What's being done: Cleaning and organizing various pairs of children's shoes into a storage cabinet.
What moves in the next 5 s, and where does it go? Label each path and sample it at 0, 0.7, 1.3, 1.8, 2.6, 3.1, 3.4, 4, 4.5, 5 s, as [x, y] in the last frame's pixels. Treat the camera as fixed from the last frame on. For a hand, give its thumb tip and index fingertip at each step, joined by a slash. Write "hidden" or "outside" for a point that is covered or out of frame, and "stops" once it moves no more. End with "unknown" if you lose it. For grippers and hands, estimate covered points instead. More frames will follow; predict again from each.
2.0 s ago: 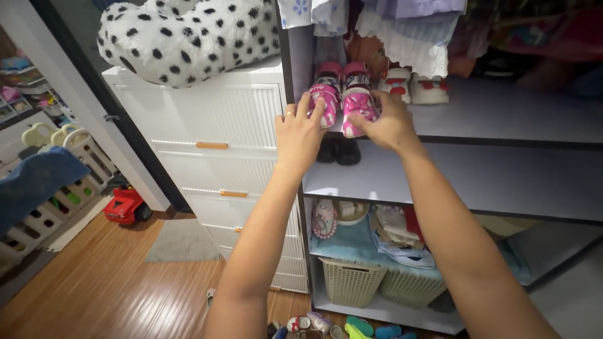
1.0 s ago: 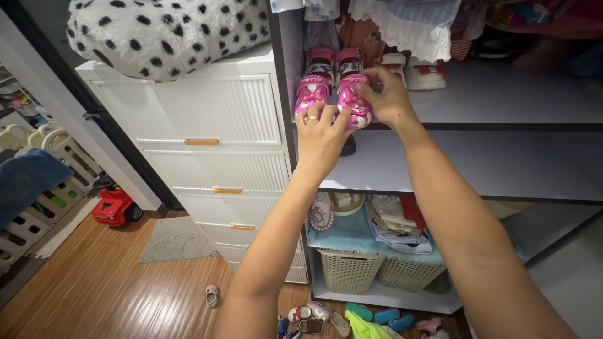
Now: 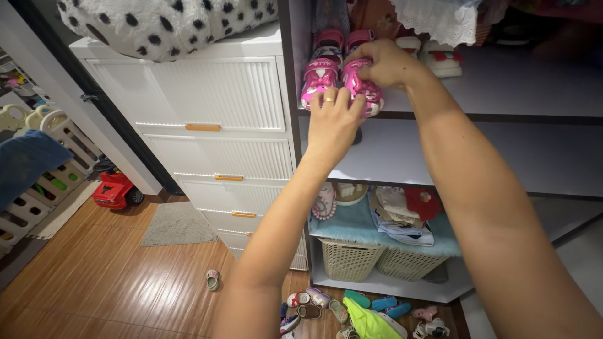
left hand: [362, 119]/[361, 96] [360, 118]/[356, 99] [333, 108]/[340, 84] [335, 110]/[339, 83] [385, 313]/[381, 293] outside/[386, 338] outside outside outside outside/[388, 334]
right hand: [359, 77]/[348, 64] [357, 73]/[360, 57] [366, 112]/[380, 65] [362, 113]/[382, 68] [465, 288]/[465, 277] [439, 338]/[438, 335] outside outside outside outside

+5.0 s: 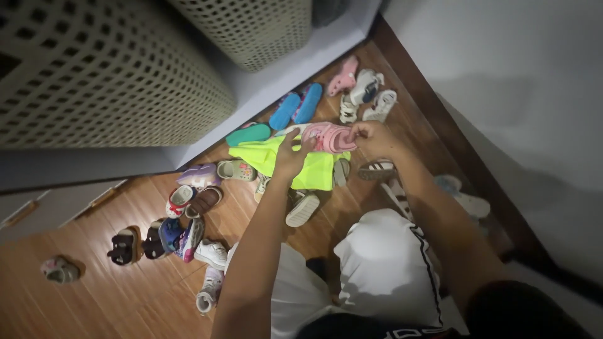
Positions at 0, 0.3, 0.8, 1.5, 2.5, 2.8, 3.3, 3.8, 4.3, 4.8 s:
light pink clog with charms: [330, 137] [257, 120] [160, 97] [131, 94] [93, 93] outside outside [14, 277] [31, 236] hidden
light pink clog with charms: [343, 76] [343, 76] [340, 43] [366, 47] [226, 74] [213, 99] [168, 157] [110, 183] [96, 177] [99, 173]
neon yellow cloth: [306, 165] [306, 165] [306, 165] [306, 165] [306, 165] [306, 165] [306, 165] [319, 135] [186, 161] [155, 157]
left hand: [313, 140]/[299, 129] [277, 138]/[277, 142] [251, 136]/[251, 136] [251, 139]/[247, 132] [266, 113]/[242, 103] [256, 126]/[186, 105] [231, 152]/[213, 141] [188, 159]/[189, 154] [175, 144]/[178, 148] [187, 137]/[188, 138]
right hand: [354, 141]/[350, 140] [331, 101]/[330, 89] [345, 76]/[336, 59] [369, 57]/[382, 41] [296, 55]/[264, 63] [266, 67]/[249, 82] [226, 100]/[221, 123] [330, 151]/[337, 130] [213, 162]/[193, 135] [181, 136]/[172, 116]

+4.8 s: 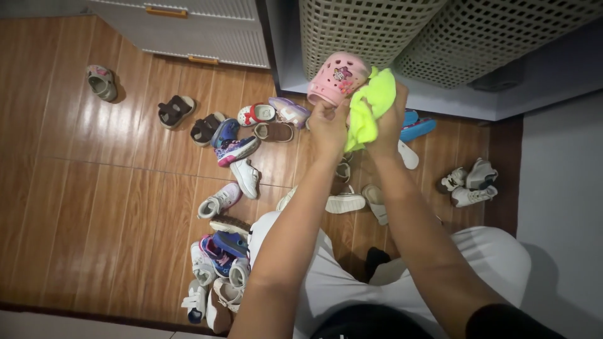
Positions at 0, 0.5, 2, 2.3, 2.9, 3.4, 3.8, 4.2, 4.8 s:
light pink clog with charms: hidden hidden [347, 139] [318, 132] outside hidden hidden hidden hidden
light pink clog with charms: [337, 79] [319, 75] [381, 160] [352, 147] [552, 23] hidden hidden hidden hidden
neon yellow cloth: [369, 105] [352, 89] [392, 105] [372, 145] [527, 41] stops
left hand: [348, 101]/[344, 101] [336, 112]/[329, 107] [362, 157]/[373, 151] [342, 153]/[346, 141] unknown
right hand: [364, 100]/[377, 82] [345, 106]/[364, 67] [395, 97]/[392, 97] [373, 119]/[370, 121] outside unknown

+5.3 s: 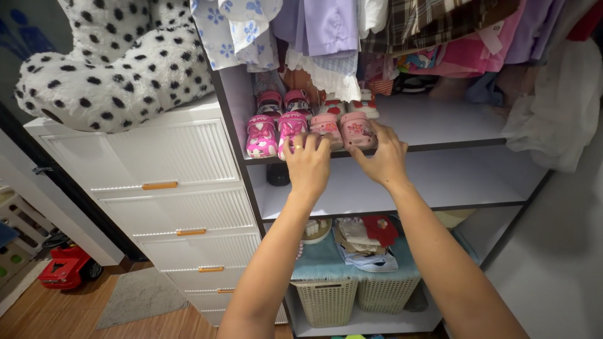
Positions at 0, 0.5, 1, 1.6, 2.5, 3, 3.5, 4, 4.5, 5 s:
light pink clog with charms: [357, 131] [354, 127] [354, 127] [354, 127] [354, 127] [363, 131] [367, 149] hidden hidden hidden
left hand: [327, 148]/[327, 135] [332, 156]/[329, 131] [357, 153]/[355, 129] [358, 155]/[355, 135] [341, 146]/[348, 125] [314, 156]/[291, 137] [314, 264]/[285, 253] outside outside outside
right hand: [350, 150]/[372, 120] [362, 136]/[384, 115] [365, 96]/[367, 98] [364, 93]/[363, 91] [369, 96]/[374, 86] [367, 143]/[377, 114] [374, 210]/[379, 185] outside outside outside

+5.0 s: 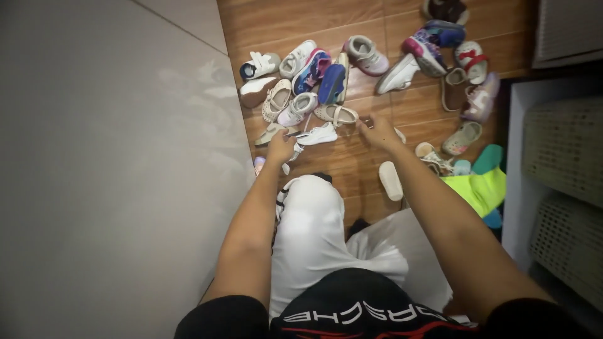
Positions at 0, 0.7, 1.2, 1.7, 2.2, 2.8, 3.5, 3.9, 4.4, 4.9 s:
neon yellow cloth: [474, 191] [474, 191] [474, 191] [474, 191] [474, 191] [459, 211] outside [602, 163] outside outside
white high-top sneaker with pink sole: [298, 109] [304, 105] [382, 118] [418, 142] [438, 156] [454, 119] [480, 104] [470, 108] [469, 105] [476, 133]
white high-top sneaker with pink sole: [367, 55] [367, 55] [367, 55] [364, 88] [443, 149] [460, 144] hidden hidden hidden [487, 131]
left hand: [295, 138]/[287, 130] [309, 106]/[309, 105] [394, 81]/[383, 80] [389, 85]/[381, 64] [486, 142]/[517, 125] [522, 125]/[510, 126] [535, 128]/[547, 135] [535, 142]/[534, 135] [546, 149]/[545, 144] [538, 169]/[537, 159]
right hand: [357, 123]/[359, 118] [352, 129]/[355, 124] [407, 108]/[395, 106] [476, 130]/[448, 123] [508, 155]/[488, 141] [427, 204]/[435, 212] [535, 164]/[580, 152] [571, 155]/[582, 158] [563, 161]/outside [579, 157]/[575, 156]

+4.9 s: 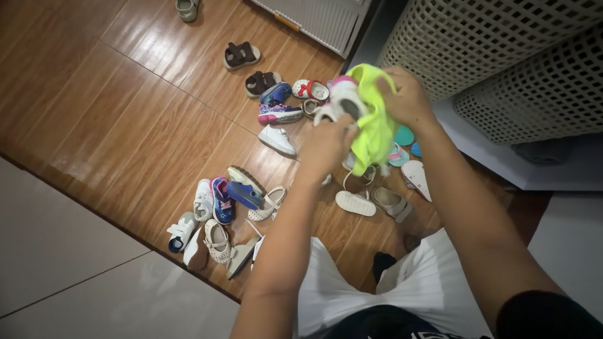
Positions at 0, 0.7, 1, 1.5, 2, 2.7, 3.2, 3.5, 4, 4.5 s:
neon yellow cloth: [373, 118] [389, 103] [394, 141] [338, 105] [353, 165] [381, 137] stops
white high-top sneaker with pink sole: [346, 97] [374, 135] [372, 159] [309, 97] [296, 94] [567, 103] hidden hidden hidden hidden
white high-top sneaker with pink sole: [325, 116] [349, 145] [346, 159] [324, 143] [305, 128] outside hidden hidden hidden hidden
left hand: [357, 130]/[350, 123] [372, 153]/[366, 146] [369, 151]/[363, 146] [327, 112]/[323, 113] [291, 100]/[286, 103] outside unknown
right hand: [373, 85]/[375, 82] [403, 43]/[400, 58] [352, 116]/[357, 112] [333, 131]/[334, 106] [358, 150]/[366, 135] [553, 104]/[484, 103] unknown

